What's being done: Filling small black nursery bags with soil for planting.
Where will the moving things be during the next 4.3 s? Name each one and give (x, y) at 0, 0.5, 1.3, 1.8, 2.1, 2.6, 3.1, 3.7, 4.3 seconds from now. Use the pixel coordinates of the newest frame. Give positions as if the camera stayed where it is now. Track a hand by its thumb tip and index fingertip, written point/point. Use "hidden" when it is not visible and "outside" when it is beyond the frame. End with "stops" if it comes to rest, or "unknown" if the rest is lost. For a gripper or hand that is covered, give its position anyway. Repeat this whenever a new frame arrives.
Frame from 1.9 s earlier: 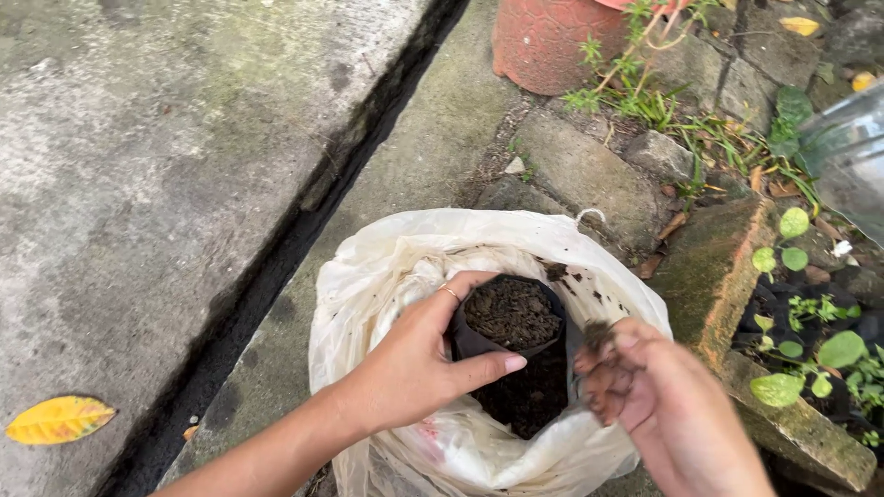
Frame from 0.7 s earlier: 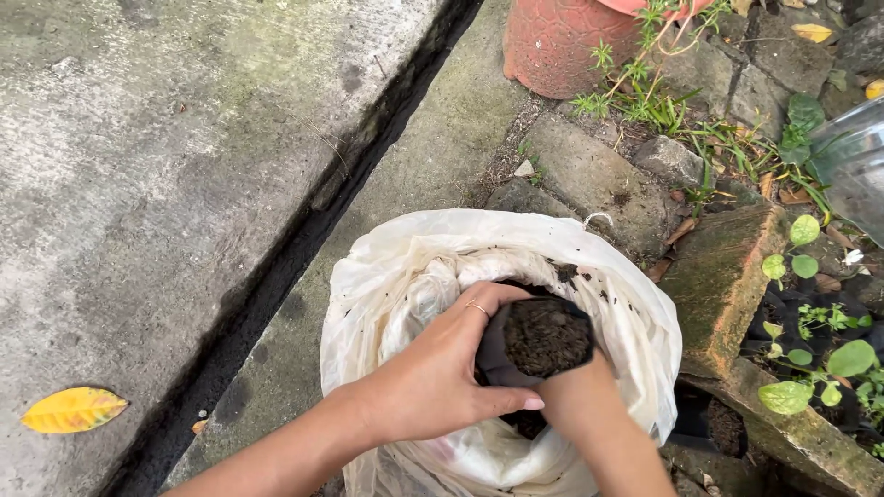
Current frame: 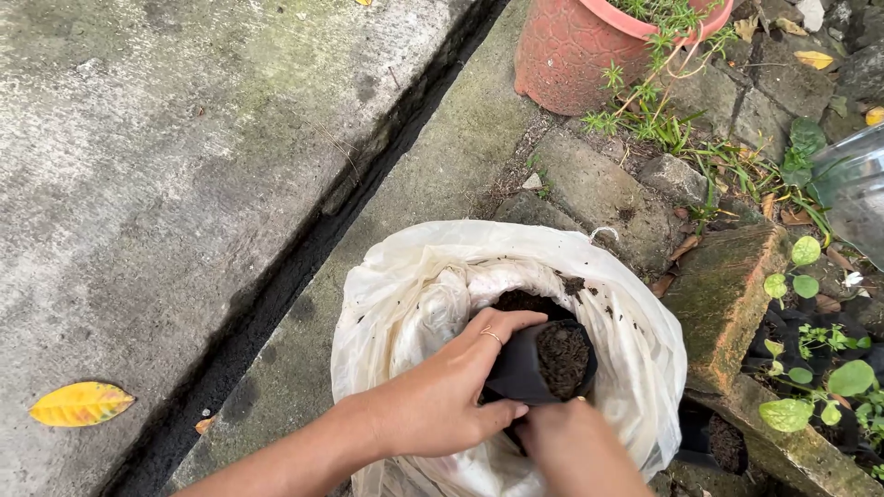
left hand: (516, 415)/(539, 317) (519, 410)/(538, 318) (515, 410)/(535, 322) (513, 408)/(533, 317) (514, 407)/(533, 316) (527, 409)/(534, 321) (527, 405)/(533, 314) (516, 407)/(533, 311) (548, 419)/(554, 332)
right hand: (532, 427)/(541, 431) (601, 391)/(590, 344) (552, 387)/(546, 357) (583, 356)/(578, 340) (560, 367)/(583, 357) (584, 370)/(600, 355) (616, 384)/(633, 373) (511, 450)/(520, 362) (513, 454)/(538, 362)

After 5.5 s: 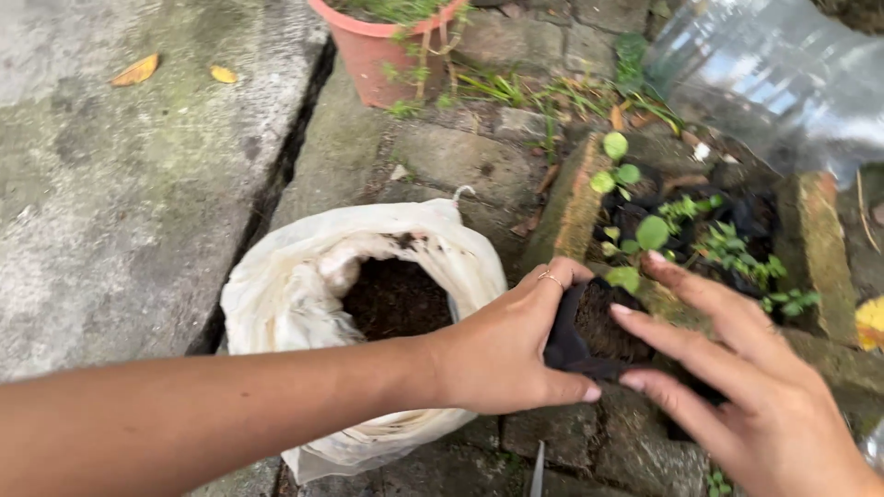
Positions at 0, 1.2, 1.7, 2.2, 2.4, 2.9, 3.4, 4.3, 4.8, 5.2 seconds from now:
black nursery bag: (597, 331) (681, 386) (674, 343) (669, 342) (671, 340) (655, 344) (648, 342) (656, 355) stops
black nursery bag: hidden (784, 410) (784, 410) (784, 410) (784, 410) (784, 410) (784, 410) (784, 410) (744, 453) (755, 465)
left hand: (595, 397)/(590, 284) (679, 415)/(673, 347) (648, 383)/(629, 341) (638, 386)/(620, 349) (638, 388)/(632, 383) (599, 376)/(571, 335) (604, 357)/(580, 319) (687, 414)/(684, 408) (699, 462)/(681, 411) (696, 495)/(689, 416)
right hand: (637, 391)/(624, 317) (669, 419)/(681, 412) (670, 375)/(676, 374) (671, 377)/(679, 354) (674, 371)/(696, 346) (632, 368)/(656, 347) (627, 366)/(647, 347) (746, 434)/(769, 414) (734, 468)/(748, 479) (723, 482)/(735, 484)

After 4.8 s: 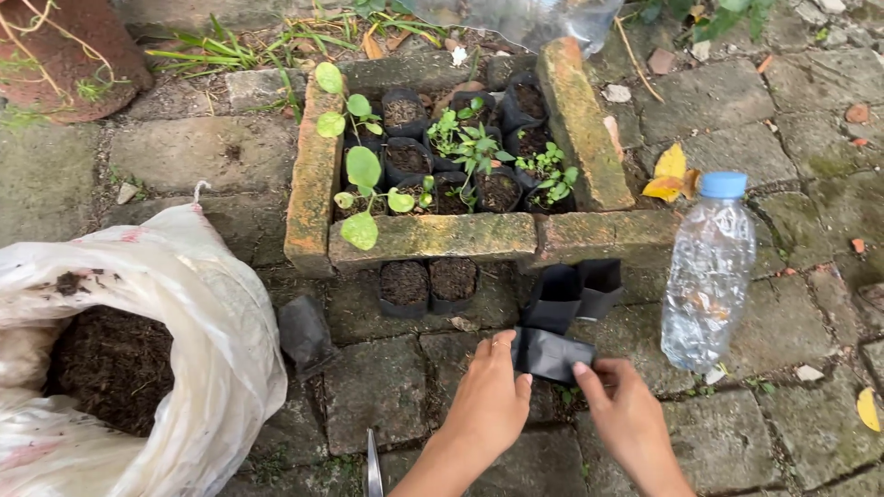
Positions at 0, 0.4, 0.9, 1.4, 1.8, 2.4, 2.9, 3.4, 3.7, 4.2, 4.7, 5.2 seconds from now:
black nursery bag: (552, 356) (533, 373) (301, 484) outside outside outside outside outside outside outside outside outside
left hand: (524, 380)/(506, 333) (511, 421)/(498, 338) (365, 488)/(343, 373) (19, 493)/(14, 372) outside outside outside outside (5, 446)/outside (27, 430)/outside (25, 422)/outside (28, 411)/(8, 355)
right hand: (581, 368)/(603, 371) (550, 392)/(568, 387) (400, 490)/(411, 449) outside outside (189, 313)/(181, 279) (119, 366)/(90, 350) (144, 408)/(151, 391) (179, 398)/(183, 376) (69, 349)/(77, 302) (32, 373)/(11, 319) (1, 368)/(17, 312)

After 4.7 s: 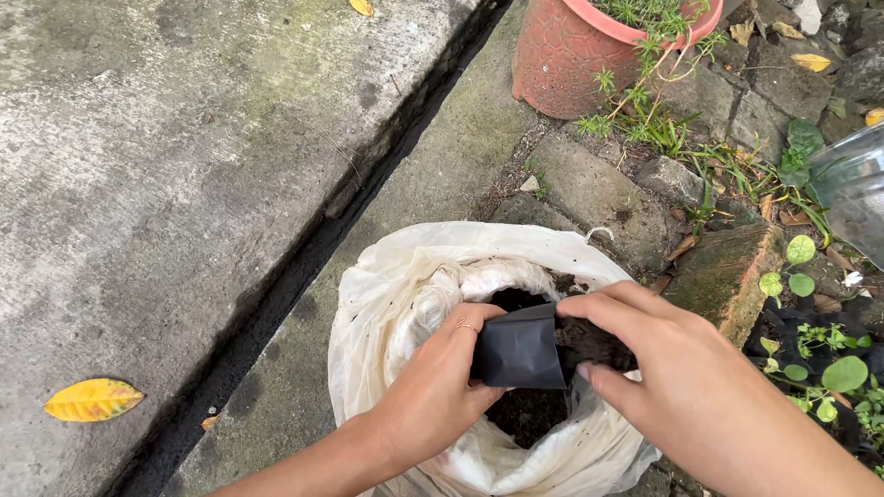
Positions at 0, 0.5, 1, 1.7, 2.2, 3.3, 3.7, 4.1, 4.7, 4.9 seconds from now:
black nursery bag: (521, 348) (526, 347) (526, 347) (533, 314) (530, 312) (520, 347) (522, 323) (509, 307) (537, 333) (540, 345)
left hand: (512, 388)/(502, 321) (529, 386)/(513, 318) (552, 404)/(530, 295) (548, 363)/(522, 280) (538, 365)/(512, 257) (523, 394)/(505, 304) (504, 373)/(494, 260) (510, 366)/(491, 281) (505, 377)/(513, 299) (523, 394)/(505, 318)
right hand: (585, 376)/(569, 311) (572, 359)/(578, 309) (541, 363)/(531, 298) (552, 350)/(540, 342) (509, 394)/(517, 389) (484, 407)/(481, 383) (482, 369)/(472, 342) (521, 356)/(524, 328) (495, 399)/(495, 393) (494, 393)/(476, 380)

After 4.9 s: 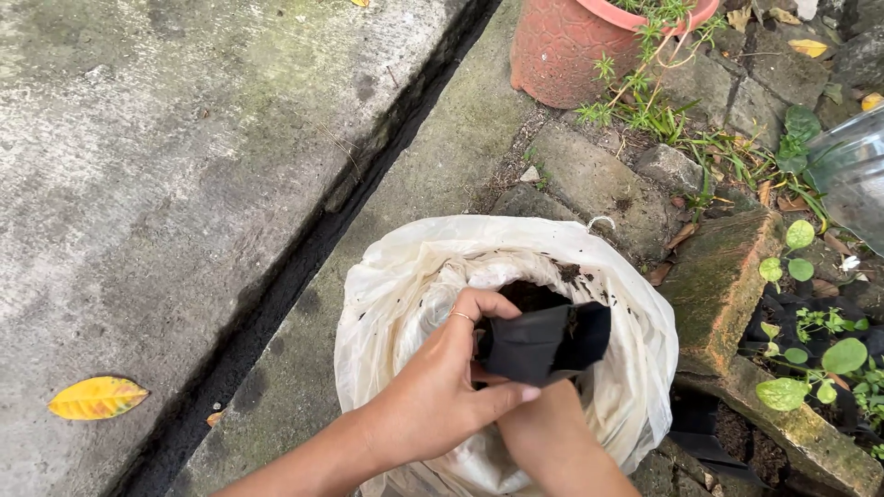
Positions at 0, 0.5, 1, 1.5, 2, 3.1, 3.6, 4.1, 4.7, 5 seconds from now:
black nursery bag: (544, 341) (527, 354) (515, 356) (522, 354) (518, 362) (522, 334) (520, 350) stops
left hand: (529, 391)/(508, 314) (531, 406)/(508, 318) (531, 404)/(512, 316) (516, 397)/(510, 313) (520, 400)/(520, 319) (511, 384)/(498, 292) (502, 389)/(507, 306) (511, 396)/(510, 314) (523, 400)/(517, 321) (525, 396)/(518, 316)
right hand: (496, 389)/(478, 375) (604, 368)/(604, 346) (548, 389)/(539, 346) (568, 374)/(557, 332) (535, 395)/(536, 374) (516, 386)/(516, 365) (594, 352)/(584, 318) (569, 364)/(567, 335) (586, 355)/(563, 324) (558, 371)/(557, 323)

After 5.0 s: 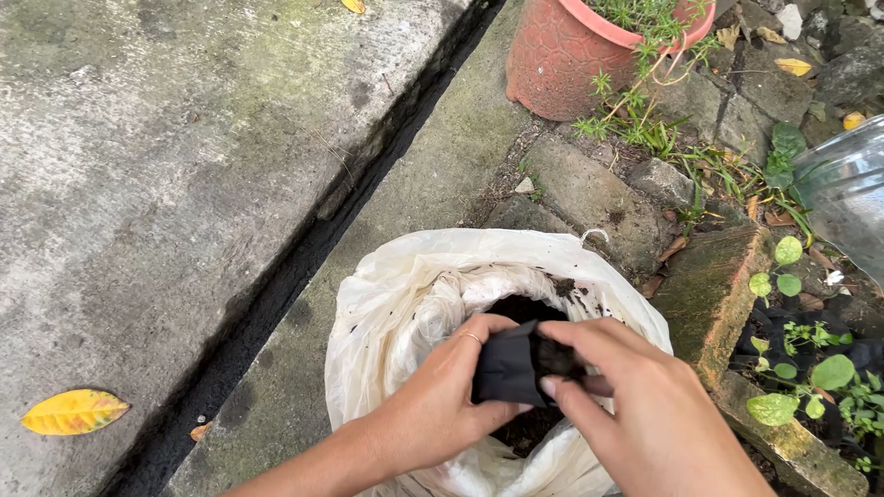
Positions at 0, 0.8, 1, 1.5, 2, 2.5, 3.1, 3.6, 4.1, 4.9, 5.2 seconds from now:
black nursery bag: (522, 366) (516, 364) (517, 361) (518, 358) (516, 356) (517, 371) (532, 356) (543, 372) (532, 350) (529, 363) (530, 364)
left hand: (522, 410)/(514, 329) (520, 409)/(523, 327) (525, 405)/(526, 325) (537, 407)/(530, 322) (530, 406)/(526, 312) (530, 421)/(541, 330) (525, 409)/(536, 290) (539, 426)/(520, 333) (508, 395)/(514, 296) (519, 416)/(522, 318) (520, 410)/(522, 320)
right hand: (555, 385)/(553, 336) (538, 370)/(538, 334) (557, 363)/(546, 329) (550, 361)/(544, 327) (553, 401)/(524, 361) (547, 394)/(539, 359) (579, 379)/(563, 346) (621, 374)/(596, 343) (589, 383)/(574, 361) (529, 425)/(529, 393) (629, 384)/(621, 355)

